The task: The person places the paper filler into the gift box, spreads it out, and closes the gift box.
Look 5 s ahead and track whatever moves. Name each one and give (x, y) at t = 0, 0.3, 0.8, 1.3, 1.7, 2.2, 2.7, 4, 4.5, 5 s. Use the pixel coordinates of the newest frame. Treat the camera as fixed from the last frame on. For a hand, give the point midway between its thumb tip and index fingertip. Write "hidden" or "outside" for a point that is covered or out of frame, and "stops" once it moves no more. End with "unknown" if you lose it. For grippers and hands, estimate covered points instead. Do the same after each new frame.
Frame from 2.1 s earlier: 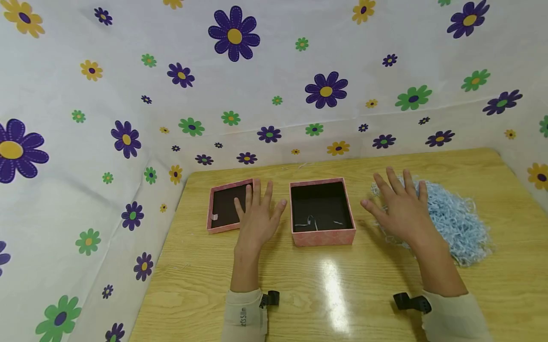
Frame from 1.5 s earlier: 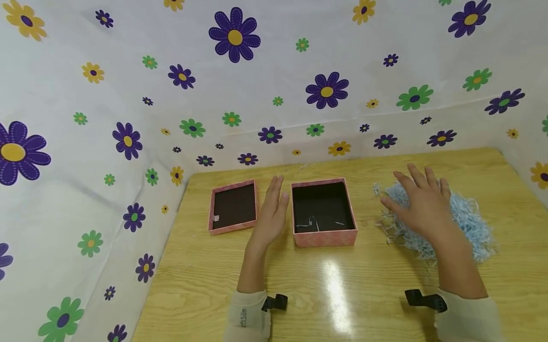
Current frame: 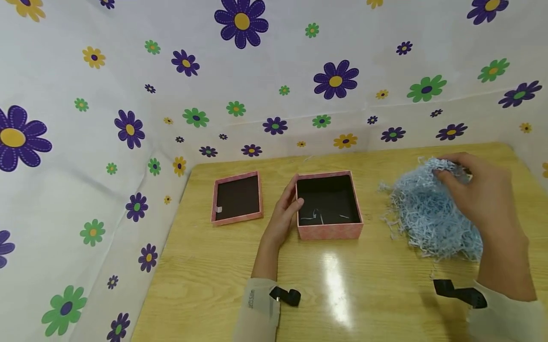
small clump of blue shredded paper: (432, 185) (431, 172) (427, 145) (417, 119) (403, 109) (360, 118) (320, 126) (317, 199) (325, 202) (325, 202)
right hand: (438, 165) (439, 148) (439, 107) (426, 71) (403, 53) unknown

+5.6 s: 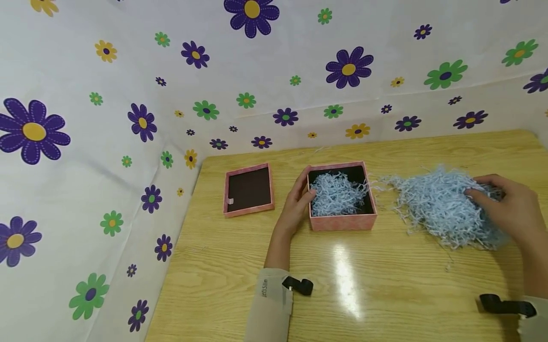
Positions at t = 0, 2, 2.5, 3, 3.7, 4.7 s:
large clump of blue shredded paper: (449, 207) hidden hidden (429, 169) (336, 193) (333, 205)

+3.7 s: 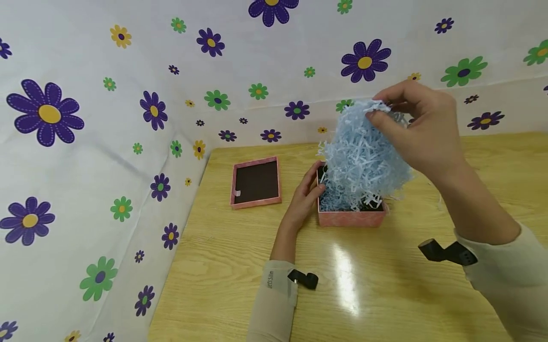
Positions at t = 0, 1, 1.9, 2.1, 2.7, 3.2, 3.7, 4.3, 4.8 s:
large clump of blue shredded paper: (366, 152) (347, 188) (340, 190) (345, 190) (354, 188) (346, 188) (339, 189) stops
right hand: (371, 112) (345, 176) (332, 180) (339, 170) (390, 170) (355, 182) (333, 186) (334, 191) (336, 187)

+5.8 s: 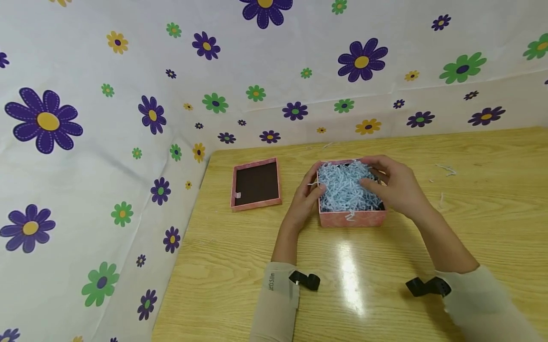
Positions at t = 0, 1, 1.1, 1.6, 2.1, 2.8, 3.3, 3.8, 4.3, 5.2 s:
pink gift box lid with ribbon: (256, 184) (256, 184) (256, 184) (256, 184) (256, 184) (256, 184) (256, 184) (256, 184) (257, 184) (319, 155)
large clump of blue shredded paper: (347, 187) (335, 188) (335, 189) (341, 188) (343, 190) (340, 188) (357, 191) stops
left hand: (322, 173) (322, 173) (322, 173) (322, 173) (322, 173) (321, 173) (305, 165) (233, 174) (235, 181) (289, 157)
right hand: (360, 172) (335, 186) (336, 186) (340, 174) (340, 189) (337, 194) (336, 177) (279, 207) (276, 204) (345, 176)

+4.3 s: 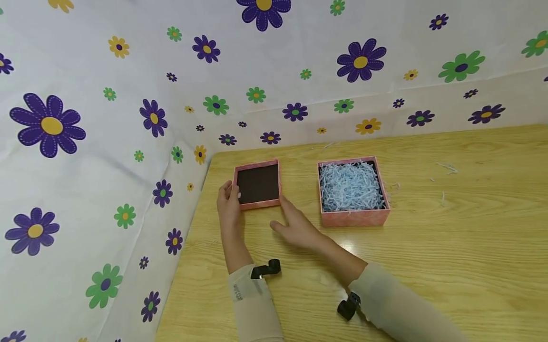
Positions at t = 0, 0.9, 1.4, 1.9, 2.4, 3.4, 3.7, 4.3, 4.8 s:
pink gift box lid with ribbon: (258, 185) (319, 155) (355, 150) (355, 143) (362, 157) (349, 170) (352, 169) (350, 176) (350, 178)
left hand: (236, 182) (289, 158) (320, 161) (322, 159) (314, 161) (312, 155) (316, 160) (316, 166) (316, 166)
right hand: (277, 205) (346, 176) (394, 162) (393, 158) (401, 153) (381, 157) (383, 154) (378, 160) (377, 164)

